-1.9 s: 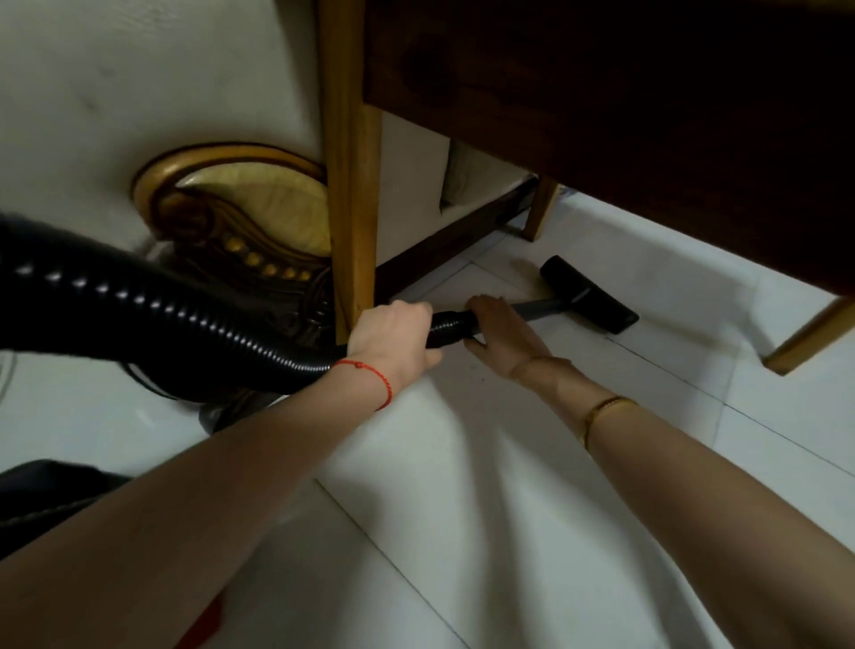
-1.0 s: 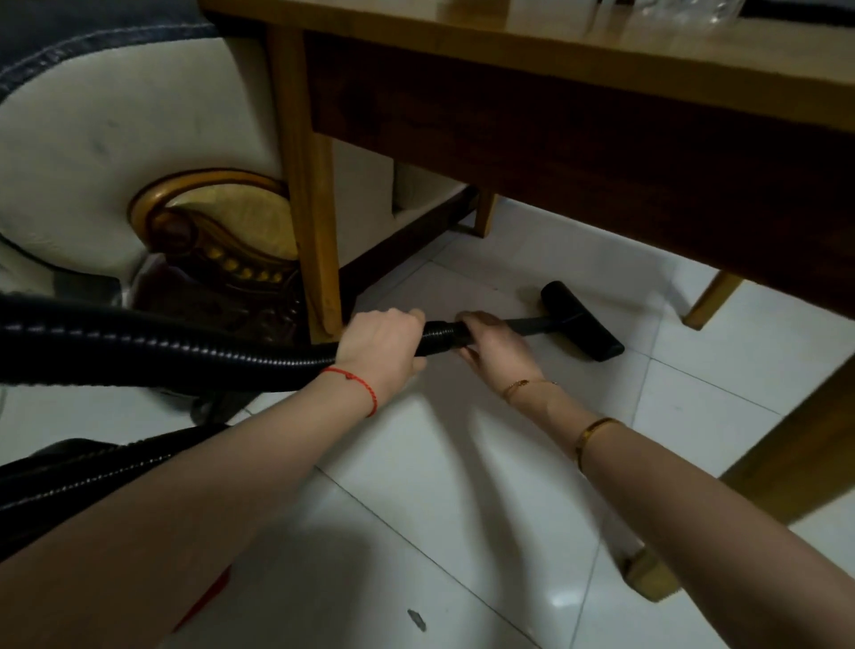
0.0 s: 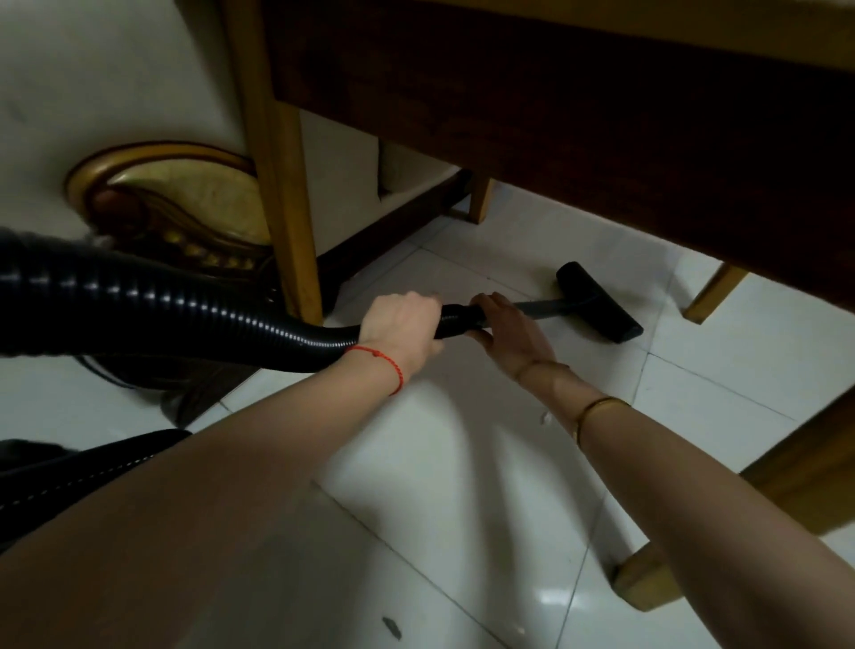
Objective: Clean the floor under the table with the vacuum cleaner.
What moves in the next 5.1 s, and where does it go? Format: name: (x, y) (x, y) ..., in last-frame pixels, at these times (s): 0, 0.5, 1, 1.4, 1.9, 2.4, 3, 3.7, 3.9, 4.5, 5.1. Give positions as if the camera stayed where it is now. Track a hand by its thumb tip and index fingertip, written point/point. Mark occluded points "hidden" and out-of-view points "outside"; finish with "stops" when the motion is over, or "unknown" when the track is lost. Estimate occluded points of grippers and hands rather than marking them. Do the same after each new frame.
red canister vacuum cleaner with black hose and wand: (462, 318) (339, 338) (296, 367) (428, 364) (535, 352) (461, 341) (287, 367) (323, 316) (366, 293) (389, 292) (276, 339)
left hand: (438, 328)/(430, 304) (304, 354)/(294, 321) (248, 385)/(240, 346) (396, 378)/(391, 349) (511, 360)/(504, 335) (434, 352)/(428, 328) (245, 387)/(235, 353) (294, 331)/(280, 308) (338, 307)/(326, 284) (363, 305)/(354, 285) (239, 356)/(231, 328)
right hand: (464, 324)/(472, 313) (351, 348)/(356, 334) (312, 378)/(324, 359) (443, 372)/(453, 355) (539, 357)/(547, 341) (466, 348)/(475, 338) (308, 372)/(310, 353) (339, 324)/(339, 310) (374, 302)/(376, 289) (397, 300)/(397, 285) (300, 351)/(304, 334)

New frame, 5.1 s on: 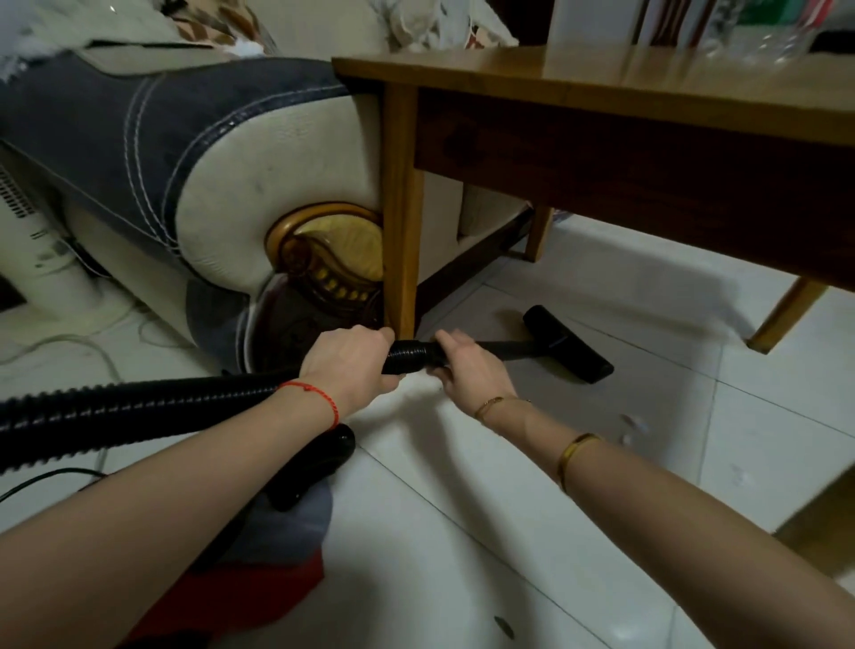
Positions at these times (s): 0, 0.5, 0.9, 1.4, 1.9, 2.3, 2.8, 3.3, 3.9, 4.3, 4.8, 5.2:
red canister vacuum cleaner with black hose and wand: (417, 355) (496, 359) (584, 356) (592, 350) (478, 357) (394, 365) (447, 354) (511, 320) (496, 328) (436, 350) (471, 358) (572, 356)
left hand: (398, 366)/(388, 344) (476, 367)/(469, 343) (566, 363)/(558, 341) (574, 353)/(566, 333) (459, 368)/(449, 342) (374, 378)/(356, 353) (428, 367)/(415, 343) (497, 328)/(483, 311) (480, 335)/(471, 314) (419, 358)/(409, 334) (448, 367)/(443, 339) (553, 362)/(549, 336)
right hand: (428, 366)/(433, 352) (506, 367)/(510, 355) (587, 365)/(592, 356) (596, 357)/(598, 347) (487, 366)/(487, 351) (398, 374)/(402, 359) (450, 367)/(447, 354) (511, 328)/(507, 311) (500, 334)/(500, 326) (447, 356)/(454, 349) (483, 367)/(489, 355) (582, 366)/(585, 350)

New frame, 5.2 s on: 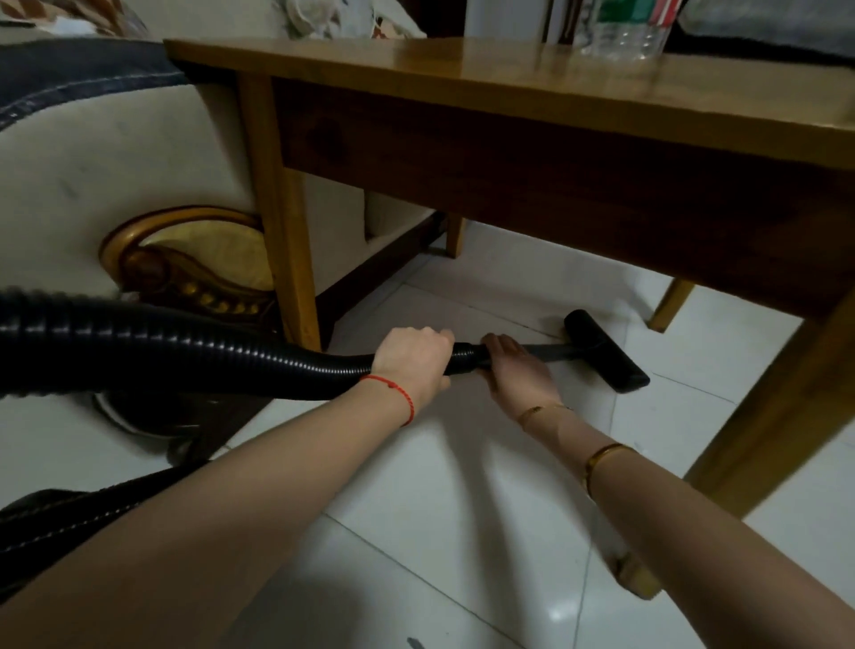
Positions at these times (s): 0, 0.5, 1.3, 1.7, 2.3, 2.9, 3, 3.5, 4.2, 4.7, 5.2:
red canister vacuum cleaner with black hose and wand: (468, 356) (505, 348) (286, 386) (281, 387) (383, 319) (377, 335) (363, 345) (309, 392) (453, 336) (455, 342) (361, 374)
left hand: (444, 365)/(440, 338) (484, 352)/(478, 328) (251, 405)/(241, 376) (245, 408)/(230, 382) (365, 335)/(351, 318) (358, 350)/(343, 329) (344, 358)/(328, 339) (281, 411)/(269, 379) (430, 346)/(422, 324) (434, 352)/(425, 331) (335, 387)/(327, 360)
right hand: (481, 364)/(484, 347) (513, 354)/(518, 341) (302, 396)/(305, 378) (294, 395)/(293, 375) (385, 329)/(384, 316) (384, 343)/(383, 331) (376, 354)/(371, 338) (328, 399)/(331, 377) (455, 344)/(460, 333) (461, 348)/(462, 336) (380, 380)/(385, 368)

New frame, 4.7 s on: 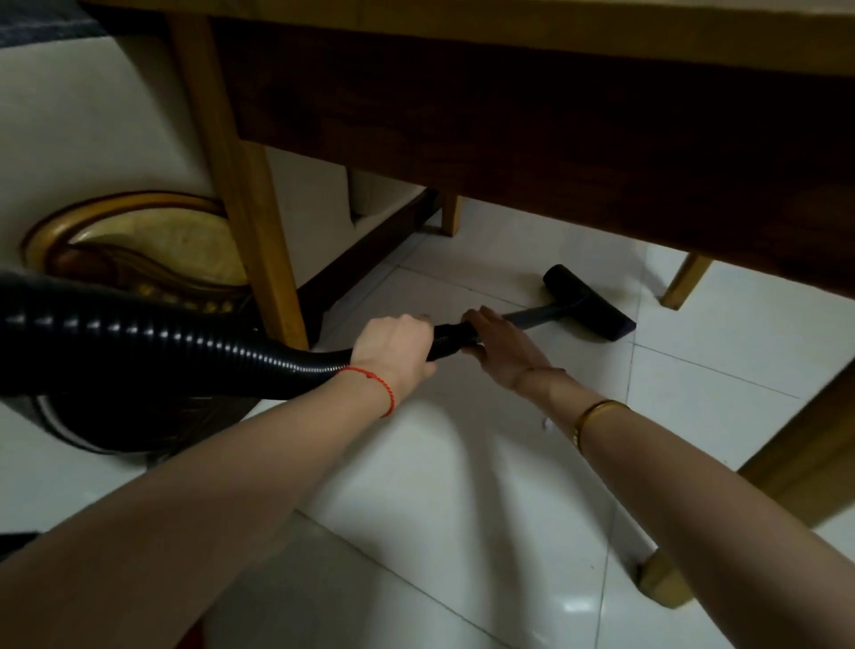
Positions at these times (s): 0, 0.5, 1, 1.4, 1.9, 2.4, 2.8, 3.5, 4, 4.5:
red canister vacuum cleaner with black hose and wand: (454, 337) (346, 384) (394, 382) (508, 363) (516, 350) (383, 352) (282, 387) (230, 409) (319, 321) (322, 313)
left hand: (430, 351)/(420, 327) (313, 403)/(304, 371) (357, 400)/(351, 367) (477, 376)/(474, 347) (488, 356)/(485, 332) (359, 371)/(344, 343) (253, 416)/(234, 389) (186, 447)/(167, 422) (301, 342)/(281, 324) (305, 331)/(286, 315)
right hand: (461, 343)/(462, 329) (369, 388)/(375, 373) (416, 393)/(417, 372) (516, 369)/(517, 346) (526, 356)/(526, 337) (398, 355)/(390, 341) (310, 389)/(291, 370) (268, 408)/(245, 394) (337, 328)/(322, 318) (334, 320)/(325, 309)

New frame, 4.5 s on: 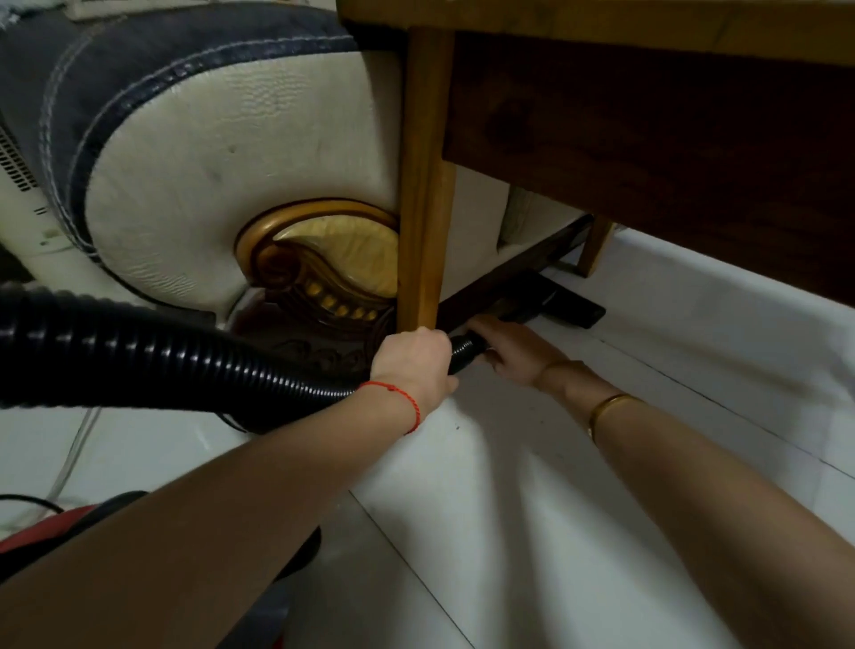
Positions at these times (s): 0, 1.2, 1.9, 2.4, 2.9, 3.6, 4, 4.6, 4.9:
red canister vacuum cleaner with black hose and wand: (466, 348) (343, 473) (520, 415) (618, 435) (669, 469) (526, 426) (483, 440) (233, 598) hidden
left hand: (452, 367)/(434, 344) (299, 511)/(285, 470) (498, 434)/(489, 396) (593, 450)/(585, 413) (645, 483)/(635, 446) (497, 442)/(488, 410) (452, 460)/(437, 423) outside/(83, 557) unknown
right hand: (473, 357)/(465, 342) (371, 473)/(362, 450) (532, 423)/(525, 394) (626, 439)/(620, 415) (673, 472)/(670, 448) (545, 434)/(540, 410) (508, 450)/(495, 425) outside/(264, 562) unknown

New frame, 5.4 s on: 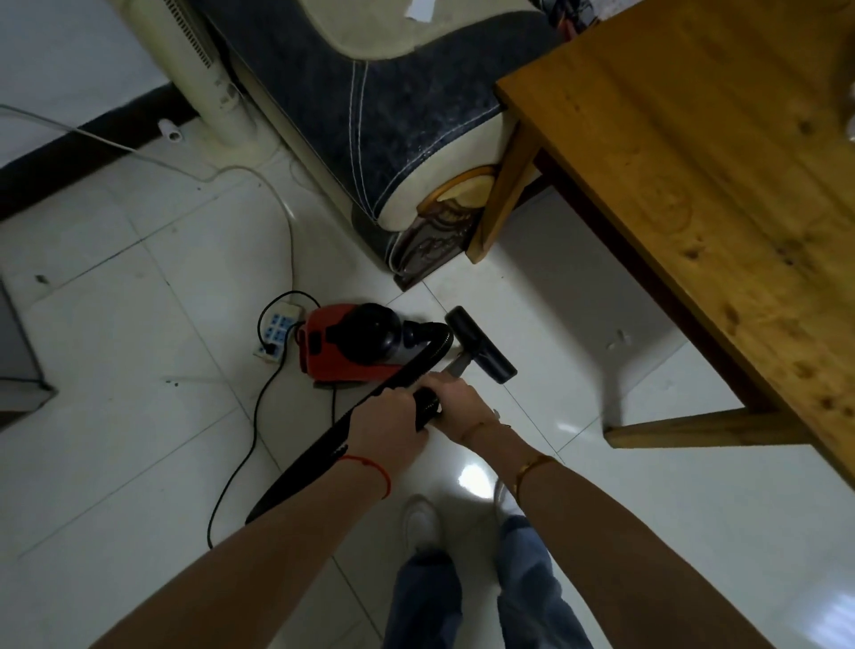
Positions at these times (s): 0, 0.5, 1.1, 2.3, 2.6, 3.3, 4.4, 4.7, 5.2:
red canister vacuum cleaner with black hose and wand: (426, 401) (468, 352) (512, 404) (645, 554) (665, 508) outside outside outside outside
left hand: (417, 415)/(407, 399) (463, 362)/(455, 356) (521, 426)/(508, 420) (668, 600)/(649, 587) (690, 544)/(669, 530) outside outside outside outside
right hand: (429, 415)/(416, 396) (472, 362)/(456, 348) (512, 409)/(499, 406) (638, 546)/(616, 538) (657, 503)/(637, 498) outside outside outside outside

